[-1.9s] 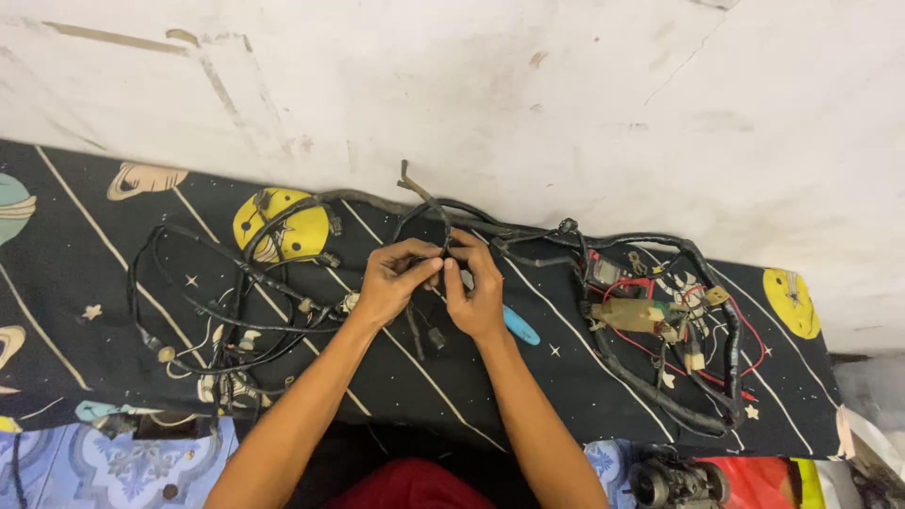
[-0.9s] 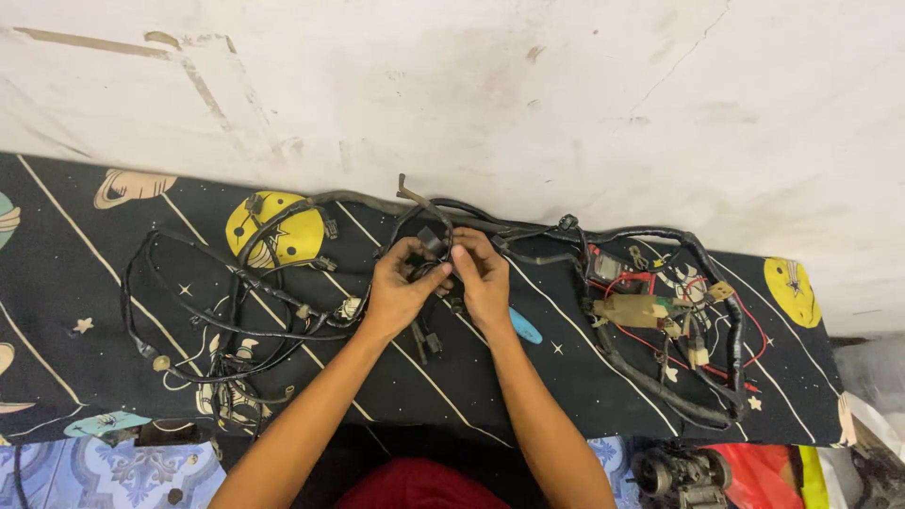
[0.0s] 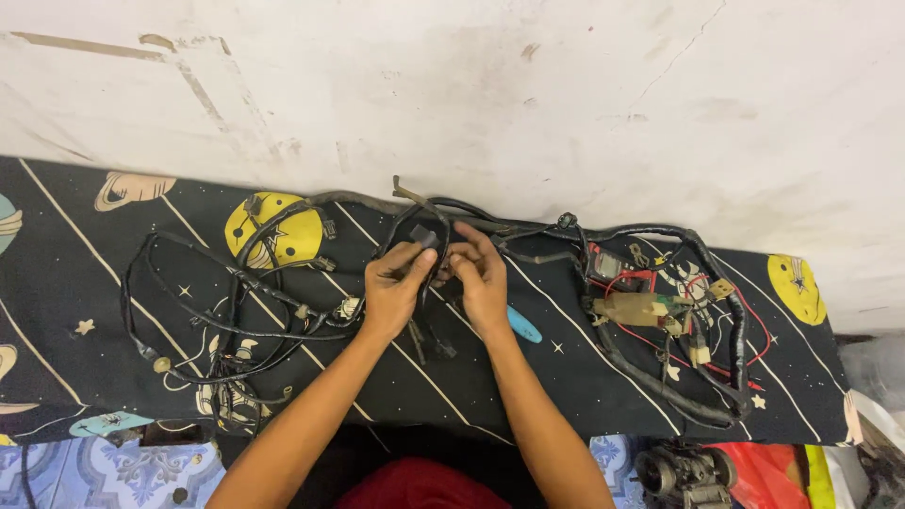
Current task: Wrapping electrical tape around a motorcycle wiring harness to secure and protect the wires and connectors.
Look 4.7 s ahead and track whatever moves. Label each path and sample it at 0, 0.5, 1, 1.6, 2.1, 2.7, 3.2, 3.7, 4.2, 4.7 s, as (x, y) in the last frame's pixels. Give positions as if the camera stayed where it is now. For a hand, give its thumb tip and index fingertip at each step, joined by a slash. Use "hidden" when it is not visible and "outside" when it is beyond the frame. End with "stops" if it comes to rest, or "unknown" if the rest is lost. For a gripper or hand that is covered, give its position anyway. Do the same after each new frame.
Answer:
black motorcycle wiring harness: (443, 254) (432, 269) (437, 267) (429, 265) (429, 268) (430, 267) (430, 267) (432, 268) (439, 272) (442, 266)
black electrical tape roll: (423, 238) (430, 241) (434, 244) (446, 247) (446, 260) (454, 264) (454, 263) (453, 262) (444, 249) (427, 250)
left hand: (431, 252)/(434, 245) (427, 261)/(440, 248) (418, 258)/(433, 259) (419, 243)/(426, 239) (432, 263)/(437, 246) (436, 268)/(433, 255) (434, 270)/(433, 255) (437, 274)/(434, 252) (441, 266)/(433, 236) (440, 261)/(427, 233)
right hand: (454, 256)/(454, 231) (440, 256)/(448, 235) (453, 253)/(459, 238) (463, 251)/(477, 222) (461, 254)/(454, 236) (453, 253)/(457, 241) (453, 255)/(458, 243) (450, 253)/(457, 241) (456, 265)/(458, 243) (444, 262)/(438, 234)

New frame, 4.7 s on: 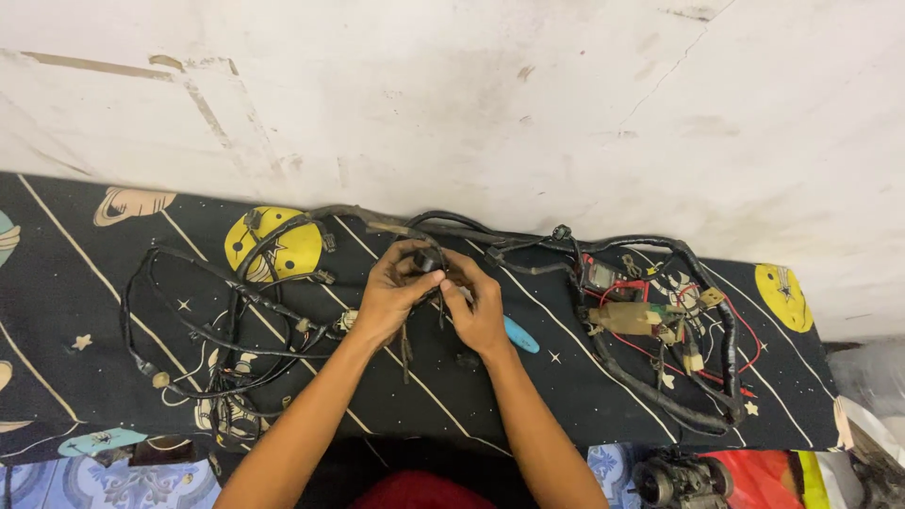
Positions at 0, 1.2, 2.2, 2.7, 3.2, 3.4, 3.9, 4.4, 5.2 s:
black electrical tape roll: (427, 260) (427, 251) (453, 266) (463, 269) (460, 268) (462, 268) (456, 267) (444, 245) (436, 254)
left hand: (440, 271)/(427, 244) (425, 271)/(414, 232) (435, 273)/(440, 262) (441, 274)/(439, 259) (444, 277)/(442, 257) (441, 279)/(439, 257) (446, 281)/(445, 257) (433, 263)/(432, 245) (434, 266)/(428, 243)
right hand: (445, 272)/(439, 244) (439, 263)/(446, 245) (463, 269)/(467, 259) (463, 264)/(459, 253) (457, 258)/(457, 250) (457, 257)/(457, 249) (444, 262)/(449, 245) (445, 273)/(461, 251) (454, 267)/(455, 265)

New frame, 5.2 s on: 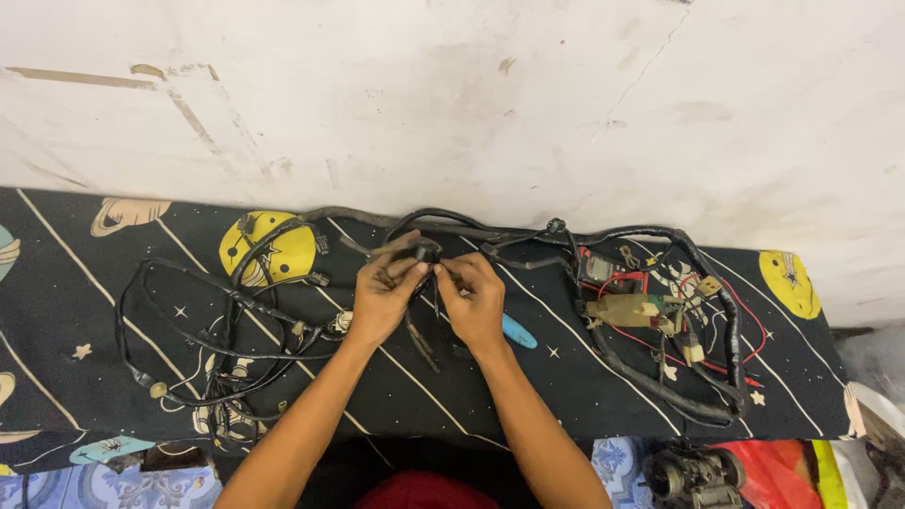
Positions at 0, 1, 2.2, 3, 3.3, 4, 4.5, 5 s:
black motorcycle wiring harness: (433, 269) (432, 269) (419, 281) (429, 275) (430, 269) (429, 275) (434, 280) (437, 282)
black electrical tape roll: (426, 252) (414, 258) (432, 263) (443, 255) (450, 255) (440, 249) (437, 255) (429, 257)
left hand: (423, 264)/(418, 242) (428, 269)/(408, 242) (414, 275)/(426, 245) (423, 264)/(423, 243) (418, 262)/(425, 245) (430, 275)/(412, 261) (435, 271)/(425, 238) (439, 275)/(426, 243)
right hand: (442, 264)/(443, 262) (438, 265)/(441, 251) (443, 261)/(441, 243) (441, 263)/(453, 248) (461, 252)/(450, 247) (462, 243)/(446, 245) (456, 240)/(434, 254) (448, 250)/(435, 273)

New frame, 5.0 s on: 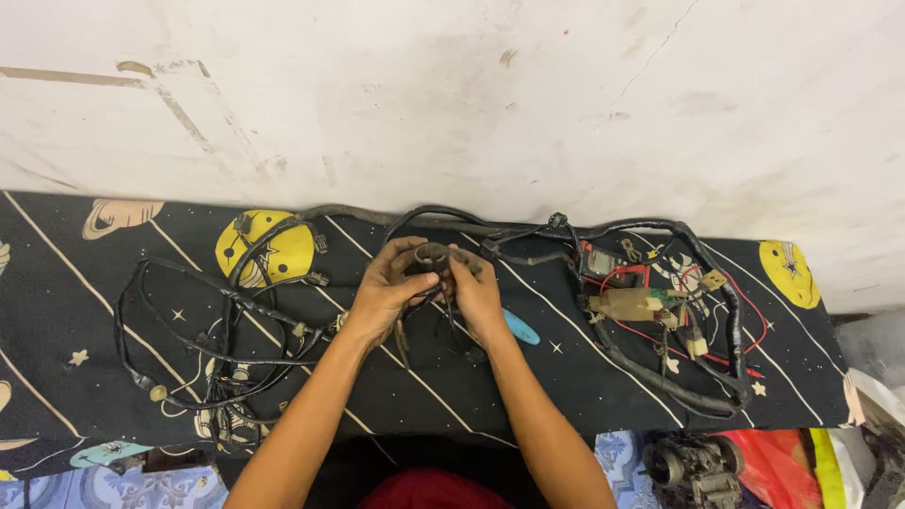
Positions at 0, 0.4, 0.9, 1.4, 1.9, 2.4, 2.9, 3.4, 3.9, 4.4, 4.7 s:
left hand: (442, 275)/(428, 242) (435, 268)/(420, 231) (428, 275)/(420, 232) (423, 274)/(414, 241) (428, 266)/(429, 241) (424, 274)/(417, 251) (430, 277)/(430, 248) (424, 267)/(430, 253) (427, 267)/(426, 251) (427, 270)/(425, 254) (423, 268)/(416, 256)
right hand: (450, 248)/(437, 272) (436, 263)/(435, 279) (443, 264)/(438, 274) (446, 261)/(441, 271) (442, 261)/(439, 269) (424, 276)/(441, 262) (417, 275)/(442, 261) (454, 256)/(438, 256) (468, 251)/(448, 233) (478, 244)/(462, 245) (457, 254)/(450, 239)

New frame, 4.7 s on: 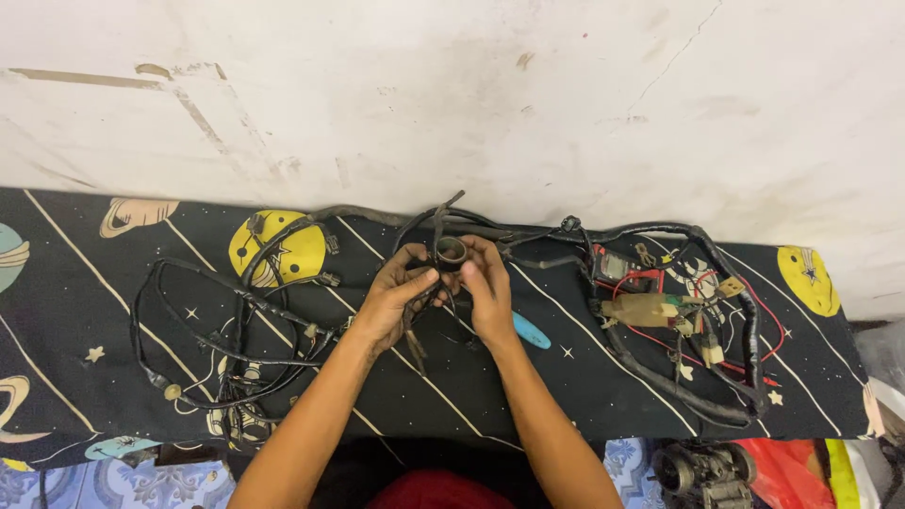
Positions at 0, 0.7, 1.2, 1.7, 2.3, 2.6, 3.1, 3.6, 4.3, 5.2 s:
black electrical tape roll: (450, 253) (438, 252) (430, 256) (423, 251) (431, 266) (434, 265) (435, 268) (451, 263) (460, 255) (455, 248)
left hand: (436, 271)/(428, 259) (437, 272)/(444, 264) (437, 279)/(443, 268) (438, 271)/(434, 258) (437, 279)/(430, 263) (437, 279)/(442, 249) (434, 275)/(444, 254) (442, 272)/(446, 263) (436, 274)/(439, 264) (435, 267)/(434, 249)
right hand: (469, 258)/(463, 242) (449, 266)/(443, 236) (446, 267)/(455, 250) (451, 258)/(448, 261) (424, 282)/(444, 255) (429, 275)/(463, 256) (423, 276)/(458, 257) (450, 272)/(462, 248) (478, 258)/(463, 231) (462, 261)/(472, 229)

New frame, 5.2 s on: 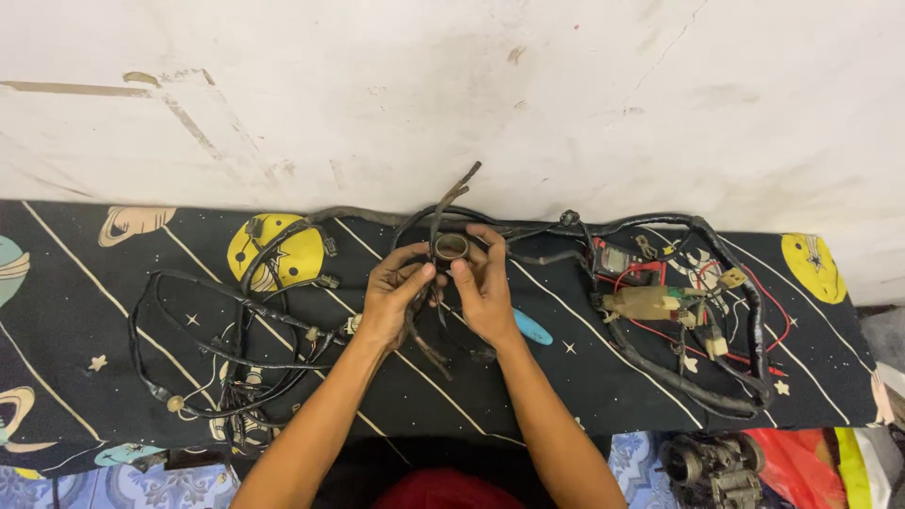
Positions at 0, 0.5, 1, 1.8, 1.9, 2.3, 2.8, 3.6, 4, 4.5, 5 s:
black motorcycle wiring harness: (433, 269) (439, 272) (439, 264) (447, 270) (451, 270) (447, 277) (442, 273) (439, 270) (439, 270) (443, 262) (448, 267)
black electrical tape roll: (451, 249) (433, 252) (425, 248) (430, 253) (435, 254) (441, 256) (459, 256) (458, 252) (445, 246) (424, 251) (434, 253)
left hand: (431, 268)/(431, 250) (434, 270)/(422, 240) (435, 269)/(412, 232) (450, 280)/(437, 241) (451, 277)/(440, 245) (447, 276)/(442, 253) (438, 270)/(432, 244) (440, 274)/(439, 251) (436, 264)/(434, 240) (438, 269)/(425, 243) (444, 272)/(427, 244)
right hand: (458, 262)/(467, 229) (452, 253)/(449, 258) (434, 266)/(447, 244) (443, 256)/(447, 245) (447, 253)/(447, 240) (454, 252)/(451, 242) (464, 243)/(465, 237) (457, 244)/(468, 238) (458, 265)/(465, 242) (448, 269)/(465, 223) (442, 263)/(449, 250)

